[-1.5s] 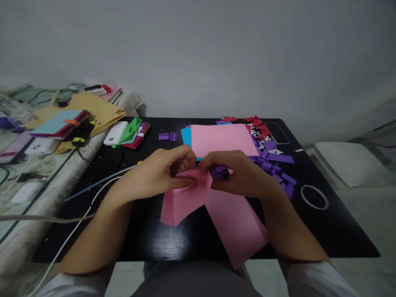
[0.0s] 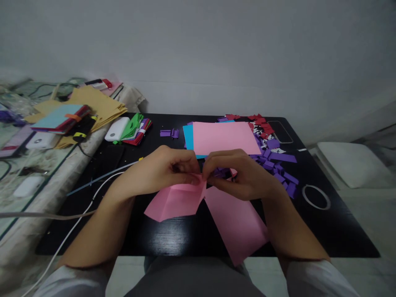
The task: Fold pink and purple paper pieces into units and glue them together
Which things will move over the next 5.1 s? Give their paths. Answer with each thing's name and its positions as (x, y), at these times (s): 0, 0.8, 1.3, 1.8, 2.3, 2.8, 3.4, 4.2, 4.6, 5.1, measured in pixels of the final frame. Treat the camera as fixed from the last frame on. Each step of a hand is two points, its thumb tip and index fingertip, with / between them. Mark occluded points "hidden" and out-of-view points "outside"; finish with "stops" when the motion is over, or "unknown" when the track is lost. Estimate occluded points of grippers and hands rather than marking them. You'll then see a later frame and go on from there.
creased pink paper piece: (179, 197) (181, 182) (191, 180) (193, 180) (188, 175) (185, 176) (186, 179) (180, 190) (180, 195) (187, 197)
left hand: (196, 179)/(197, 179) (197, 160)/(190, 153) (198, 161)/(197, 159) (196, 162)/(201, 159) (199, 156)/(198, 152) (204, 156)/(194, 146) (207, 163)/(198, 147) (197, 171)/(192, 171) (194, 172)/(197, 174) (185, 173)/(195, 172)
right hand: (211, 178)/(205, 185) (203, 173)/(197, 152) (205, 162)/(202, 160) (205, 159)/(203, 156) (205, 157)/(205, 156) (203, 161)/(207, 155) (202, 164)/(205, 162) (202, 183)/(203, 170) (203, 189)/(202, 179) (205, 188)/(203, 185)

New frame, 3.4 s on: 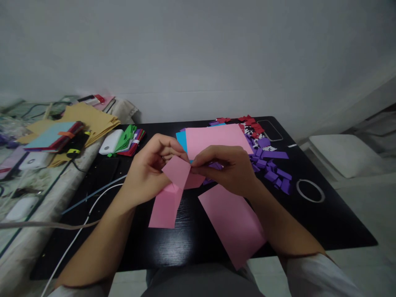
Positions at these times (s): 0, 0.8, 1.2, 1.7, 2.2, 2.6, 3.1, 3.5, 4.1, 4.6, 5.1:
creased pink paper piece: (173, 186) (171, 198) (171, 203) (178, 204) (178, 203) (177, 210) (179, 213) (175, 211) (181, 207) (178, 208) (197, 169)
left hand: (192, 169)/(183, 154) (185, 177)/(182, 177) (183, 179)/(187, 180) (175, 180)/(185, 179) (179, 186)/(173, 193) (187, 194)/(176, 196) (191, 194)/(181, 197) (183, 193)/(171, 196) (181, 189)/(177, 193) (177, 190)/(175, 197) (174, 146)/(186, 146)
right hand: (189, 170)/(192, 168) (192, 189)/(191, 176) (194, 194)/(191, 185) (196, 193)/(193, 190) (197, 193)/(192, 191) (198, 194)/(190, 191) (201, 191)/(191, 192) (204, 191)/(194, 191) (201, 192)/(196, 196) (200, 197)/(197, 197) (205, 176)/(205, 168)

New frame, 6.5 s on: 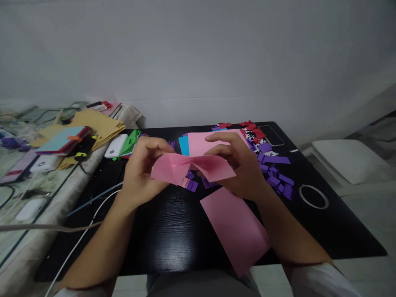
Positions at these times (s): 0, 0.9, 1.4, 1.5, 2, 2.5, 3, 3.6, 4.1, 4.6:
creased pink paper piece: (193, 167) (190, 161) (192, 151) (192, 152) (191, 154) (192, 187) (196, 195) (197, 195) (191, 178) (188, 163)
left hand: (187, 174)/(173, 150) (183, 164)/(188, 164) (192, 162)/(188, 157) (192, 161)/(187, 159) (192, 160)/(183, 166) (183, 172)/(188, 164) (186, 177)/(193, 169) (183, 176)/(191, 172) (185, 181)/(188, 167) (191, 162)/(190, 162)
right hand: (200, 172)/(204, 144) (203, 154)/(207, 166) (199, 157)/(201, 159) (197, 158)/(201, 160) (196, 159)/(200, 161) (209, 162)/(197, 164) (206, 169)/(196, 169) (208, 169)/(202, 172) (205, 165)/(204, 165) (195, 166)/(201, 157)

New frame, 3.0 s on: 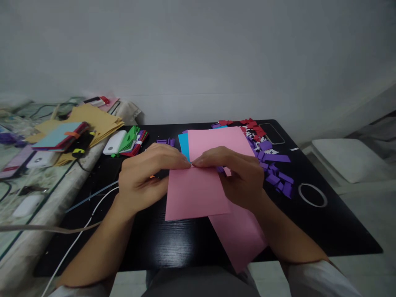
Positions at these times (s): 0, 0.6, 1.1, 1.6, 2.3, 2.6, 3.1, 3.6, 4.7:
creased pink paper piece: (196, 192) (197, 193) (191, 175) (187, 160) (188, 159) (192, 159) (196, 153) (200, 150) (197, 153)
left hand: (186, 174)/(193, 166) (183, 173)/(191, 169) (185, 179)/(188, 164) (191, 159)/(190, 159) (190, 161)/(188, 160) (192, 158)/(187, 166) (182, 155)/(180, 145) (185, 158)/(183, 148) (188, 156)/(183, 162)
right hand: (206, 167)/(196, 166) (209, 167)/(203, 170) (205, 163)/(204, 161) (195, 163)/(201, 154) (196, 162)/(202, 152) (192, 172)/(189, 158) (199, 152)/(192, 151) (194, 164)/(194, 144) (190, 168)/(191, 151)

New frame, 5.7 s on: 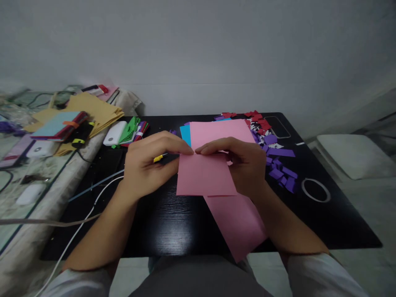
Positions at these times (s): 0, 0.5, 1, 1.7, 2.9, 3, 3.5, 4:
creased pink paper piece: (205, 174) (190, 141) (183, 138) (189, 141) (216, 138) (220, 135) (210, 136) (193, 133)
left hand: (189, 156)/(195, 155) (191, 149)/(190, 141) (187, 143)/(183, 147) (194, 148)/(194, 145) (187, 148)/(185, 156) (184, 148)/(183, 155) (198, 149)/(192, 139) (178, 136)/(183, 134)
right hand: (203, 158)/(201, 154) (200, 144)/(207, 145) (199, 150)/(202, 153) (200, 147)/(205, 149) (209, 144)/(211, 143) (213, 139)/(216, 141) (209, 137)/(208, 135) (205, 141)/(214, 117)

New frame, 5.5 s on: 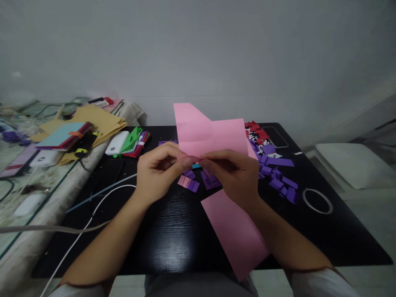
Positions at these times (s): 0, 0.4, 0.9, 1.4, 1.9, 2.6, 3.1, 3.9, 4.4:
creased pink paper piece: (204, 137) (203, 139) (200, 139) (185, 141) (194, 155) (199, 168) (199, 172) (198, 177) (198, 173)
left hand: (194, 159)/(192, 163) (195, 154)/(175, 150) (198, 156)/(179, 144) (192, 152)/(174, 137) (179, 143)/(168, 129) (196, 162)/(194, 155) (195, 160)/(193, 159) (197, 167)/(196, 164) (190, 150)/(191, 163)
right hand: (199, 162)/(203, 159) (201, 156)/(209, 150) (199, 156)/(208, 151) (199, 163)/(198, 147) (202, 158)/(196, 155) (196, 164)/(201, 156) (196, 162)/(200, 160) (196, 166)/(200, 161) (198, 161)/(202, 155)

